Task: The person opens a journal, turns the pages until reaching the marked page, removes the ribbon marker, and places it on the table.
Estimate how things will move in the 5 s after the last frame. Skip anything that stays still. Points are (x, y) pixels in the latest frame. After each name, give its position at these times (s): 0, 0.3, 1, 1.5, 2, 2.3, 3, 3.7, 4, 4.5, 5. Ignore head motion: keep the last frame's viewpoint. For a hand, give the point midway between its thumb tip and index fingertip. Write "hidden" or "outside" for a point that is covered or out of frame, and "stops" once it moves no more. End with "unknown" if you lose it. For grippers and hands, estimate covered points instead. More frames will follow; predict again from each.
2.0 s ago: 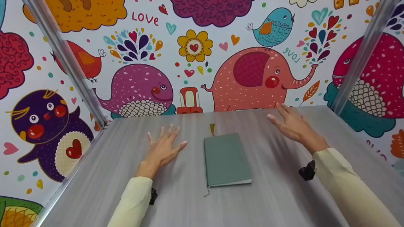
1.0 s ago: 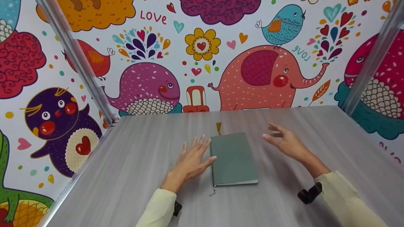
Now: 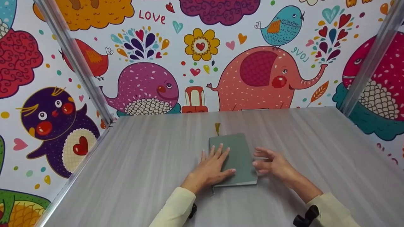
green journal: (232, 160) (232, 160) (232, 159) (232, 158) (231, 157) (231, 157) (230, 158) (230, 158) (227, 158) (220, 157) (215, 158)
right hand: (254, 158) (253, 161) (252, 164) (248, 156) (242, 153) (242, 154) (241, 161) (241, 168) (242, 168) (244, 166) (246, 164)

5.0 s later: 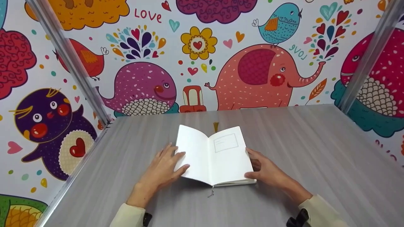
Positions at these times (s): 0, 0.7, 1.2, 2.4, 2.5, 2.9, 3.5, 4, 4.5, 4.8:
left hand: (186, 162) (191, 169) (200, 168) unknown

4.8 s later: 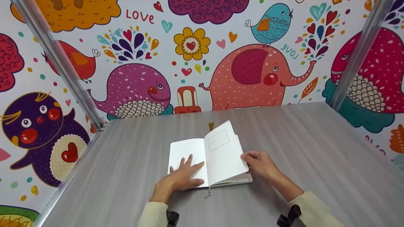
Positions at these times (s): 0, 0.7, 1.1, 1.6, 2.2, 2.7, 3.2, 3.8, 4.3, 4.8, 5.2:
left hand: (204, 175) (194, 177) (190, 179) (185, 175) (176, 158) (180, 153) (186, 163) (190, 171) (199, 174) stops
right hand: (240, 161) (231, 151) (222, 153) (208, 166) (201, 176) (198, 181) (201, 183) (208, 185) (219, 180) (223, 178) (224, 177)

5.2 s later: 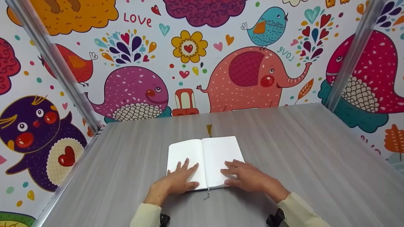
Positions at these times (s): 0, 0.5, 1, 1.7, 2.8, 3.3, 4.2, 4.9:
right hand: (223, 179) (224, 179) (227, 172) (232, 162) (232, 157) (221, 152) (195, 176) (193, 190)

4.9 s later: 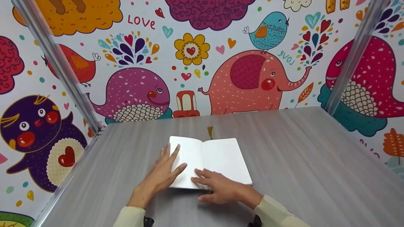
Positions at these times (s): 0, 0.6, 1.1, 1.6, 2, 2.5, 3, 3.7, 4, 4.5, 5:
left hand: (183, 157) (190, 168) (191, 171) (193, 171) (195, 172) (196, 173) unknown
right hand: (194, 191) (199, 195) (204, 193) (207, 191) (210, 189) (220, 181) (227, 181) (234, 183) (234, 183) (234, 182) (235, 179)

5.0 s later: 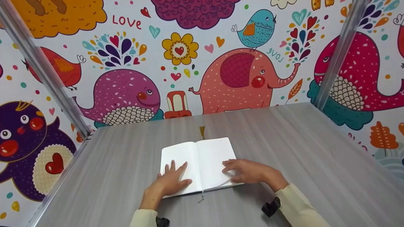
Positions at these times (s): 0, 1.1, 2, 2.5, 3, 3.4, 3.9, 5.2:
right hand: (228, 179) (228, 155) (230, 155) (227, 152) (221, 152) (211, 155) (204, 160) (192, 185)

